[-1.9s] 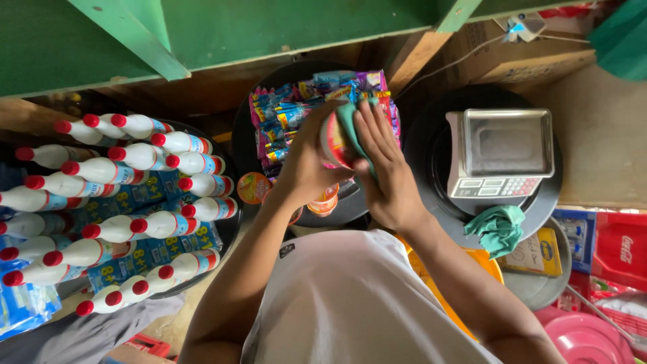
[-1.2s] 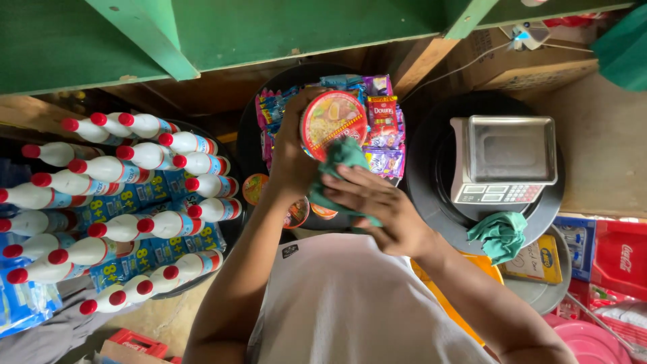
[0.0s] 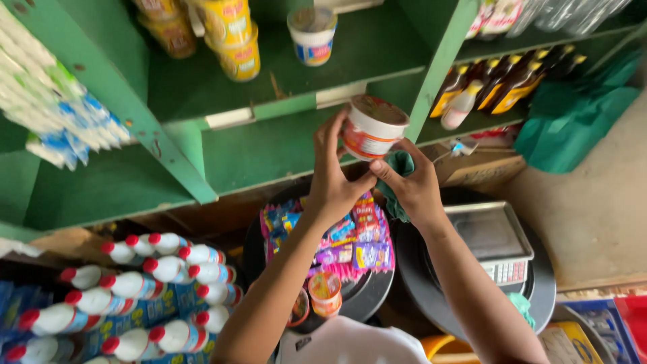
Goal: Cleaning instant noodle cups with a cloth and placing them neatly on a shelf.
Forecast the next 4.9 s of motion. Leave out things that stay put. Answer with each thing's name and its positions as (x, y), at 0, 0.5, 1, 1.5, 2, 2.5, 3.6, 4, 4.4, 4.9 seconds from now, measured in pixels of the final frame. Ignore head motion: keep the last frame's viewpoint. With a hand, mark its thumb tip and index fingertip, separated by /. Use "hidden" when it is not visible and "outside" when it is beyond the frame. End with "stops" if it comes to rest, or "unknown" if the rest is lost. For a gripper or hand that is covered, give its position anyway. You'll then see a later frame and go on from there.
large red-lidded noodle cup: (373, 128) (424, 23) (401, 11) (399, 35) (399, 35) (399, 35) hidden hidden hidden hidden
green wiping cloth: (396, 182) (434, 88) (406, 70) (399, 91) (390, 123) (385, 147) (384, 290) (324, 262) (325, 245) (337, 245)
stack of two yellow noodle cups: (231, 35) (231, 35) (231, 35) (231, 35) (233, 15) (289, 11) hidden hidden hidden hidden
small white noodle cup with brown label: (297, 307) (297, 307) (297, 307) (297, 307) (297, 307) (297, 307) (295, 313) (309, 275) (318, 263) (325, 257)
left hand: (383, 168)/(342, 111) (398, 71)/(379, 30) (386, 50)/(368, 20) (378, 63)/(351, 31) (263, 48)/(195, 17) (307, 48)/(256, 13) (305, 328)/(289, 291) (303, 280)/(302, 265) (301, 257)/(324, 251) (302, 253)/(327, 247)
right hand: (377, 161)/(382, 141) (417, 57)/(420, 35) (388, 47)/(407, 16) (392, 68)/(420, 30) (386, 98)/(399, 70) (378, 125)/(384, 105) (386, 282)/(382, 280) (329, 262)/(324, 260) (324, 255)/(320, 232) (334, 254)/(336, 226)

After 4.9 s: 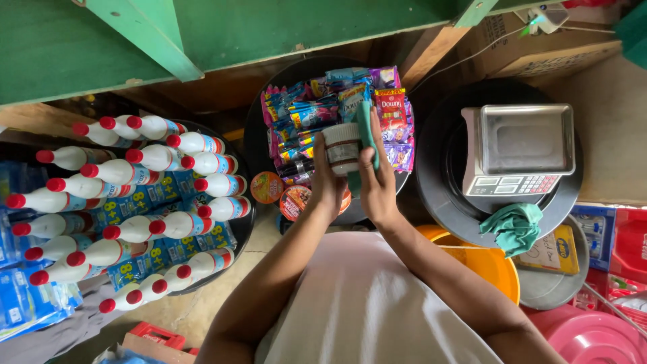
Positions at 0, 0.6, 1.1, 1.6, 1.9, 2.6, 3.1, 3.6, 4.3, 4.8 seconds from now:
green wiping cloth: (365, 142) (367, 130) (363, 126) (422, 127) (390, 141) (378, 155) (401, 166) (317, 193) (271, 212) (290, 197)
small white noodle cup with brown label: (343, 149) (342, 146) (355, 147) (368, 148) (360, 119) (341, 148) (343, 160) (328, 171) (301, 151) (285, 149)
left hand: (315, 140)/(345, 134) (337, 138)/(360, 131) (330, 139)/(349, 123) (338, 135)/(373, 135) (341, 132)/(371, 126) (335, 139)/(367, 136) (370, 181)/(335, 125) (357, 178)/(325, 126) (326, 164)/(299, 124) (314, 155)/(271, 117)
right hand: (360, 153)/(367, 115) (356, 164)/(356, 124) (343, 172)/(338, 133) (390, 155)/(394, 116) (368, 185)/(360, 143) (354, 183)/(352, 138) (417, 135)/(403, 130) (346, 190)/(336, 142) (321, 211)/(305, 168) (342, 188)/(327, 161)

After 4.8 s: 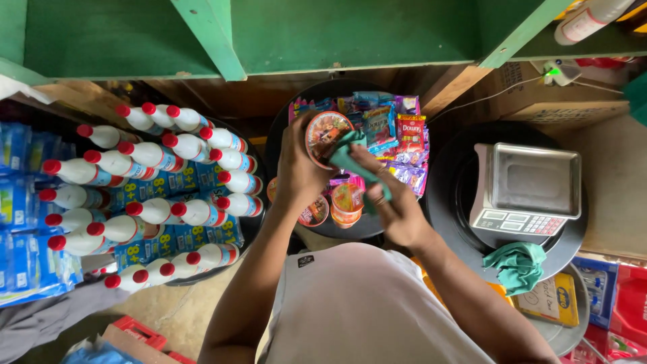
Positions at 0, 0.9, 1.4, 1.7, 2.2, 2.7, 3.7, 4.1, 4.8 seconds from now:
green wiping cloth: (354, 162) (367, 132) (371, 145) (371, 145) (371, 145) (371, 145) (371, 145) (371, 145) (383, 134)
small white noodle cup with brown label: (329, 140) (301, 145) (297, 150) (308, 146) (304, 132) outside outside outside hidden
left hand: (344, 155)/(314, 115) (289, 151)/(294, 123) (266, 152)/(306, 128) (290, 153)/(297, 123) (290, 138)/(295, 107) outside outside outside (326, 211)/(307, 171)
right hand: (369, 185)/(356, 161) (369, 148)/(370, 115) (363, 153)/(370, 126) (343, 163)/(347, 126) (323, 156)/(329, 103) outside outside (350, 52)/(356, 7) (393, 136)/(391, 128)

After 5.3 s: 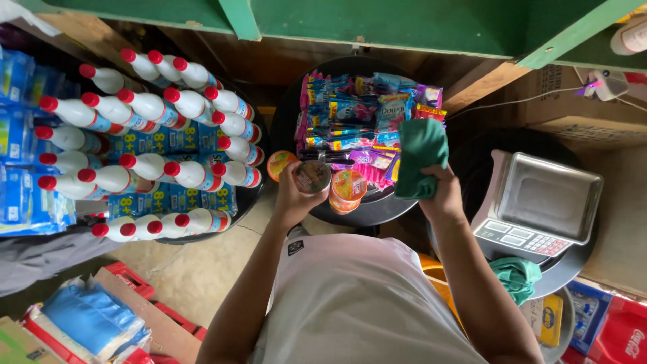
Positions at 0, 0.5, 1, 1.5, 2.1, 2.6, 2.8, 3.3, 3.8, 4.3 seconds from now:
green wiping cloth: (421, 157) (350, 140) (377, 138) (381, 139) (405, 143) (404, 148) (379, 147) (374, 143) (395, 140) (382, 135)
small white noodle cup with brown label: (312, 178) (333, 170) (361, 160) (367, 166) (380, 159) (376, 154) (375, 153) (372, 150) (369, 146) (354, 134)
left hand: (324, 192)/(298, 161) (335, 141)/(356, 135) (345, 139)/(372, 136) (356, 141)/(379, 133) (355, 141)/(372, 130) (358, 150)/(380, 142) (371, 172)/(370, 142) (346, 142)/(370, 133) (331, 132)/(368, 127) (338, 131)/(370, 139)
right hand: (428, 167)/(422, 146) (349, 176)/(355, 136) (378, 166)/(393, 127) (387, 170)/(396, 130) (401, 179)/(413, 137) (401, 177)/(406, 138) (382, 189)/(375, 149) (378, 184)/(370, 145) (391, 170)/(393, 137) (380, 176)/(379, 137)

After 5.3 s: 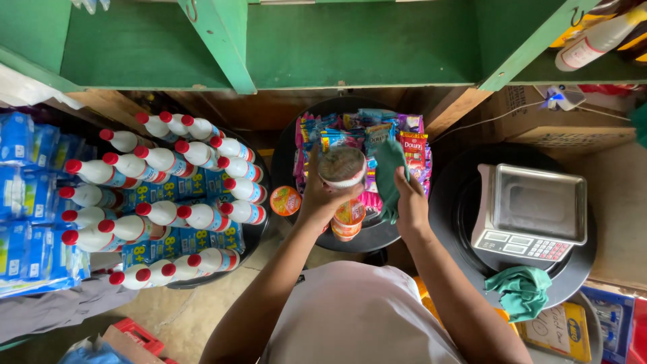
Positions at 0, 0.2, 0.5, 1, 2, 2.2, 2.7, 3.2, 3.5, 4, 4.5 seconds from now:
green wiping cloth: (390, 174) (357, 153) (345, 172) (336, 166) (363, 146) stops
small white noodle cup with brown label: (342, 169) (348, 185) (334, 178) (332, 185) (288, 179) (288, 183) (325, 171) (337, 56) outside outside outside
left hand: (361, 189)/(331, 148) (361, 199)/(350, 163) (352, 191)/(335, 155) (352, 195)/(336, 160) (286, 186)/(275, 157) (262, 177)/(290, 167) (300, 163)/(329, 155) (334, 90)/(334, 39) outside outside outside
right hand: (401, 171)/(390, 164) (361, 180)/(366, 149) (353, 207)/(343, 172) (340, 203)/(333, 167) (338, 173)/(342, 151) (332, 183)/(330, 166) (332, 187)/(343, 155) (345, 91)/(369, 35) outside outside outside

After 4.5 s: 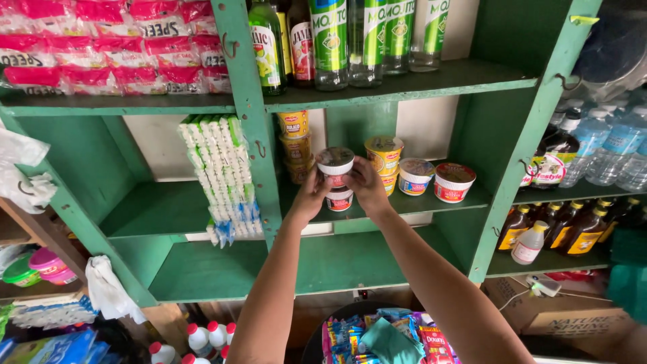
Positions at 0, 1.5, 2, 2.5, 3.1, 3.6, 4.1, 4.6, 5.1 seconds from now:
green wiping cloth: (391, 342) (381, 343) outside outside (388, 351) outside outside (408, 358) outside
left hand: (331, 178)/(323, 158) outside outside outside (360, 358)/(396, 360) (376, 360)/outside (377, 351)/(406, 360) (368, 363)/outside outside
right hand: (344, 176)/(350, 158) (401, 360)/(395, 349) outside outside outside/(390, 351) (430, 347)/(405, 348) (418, 340)/(401, 343) (411, 338)/(399, 345) (416, 344)/(398, 357)

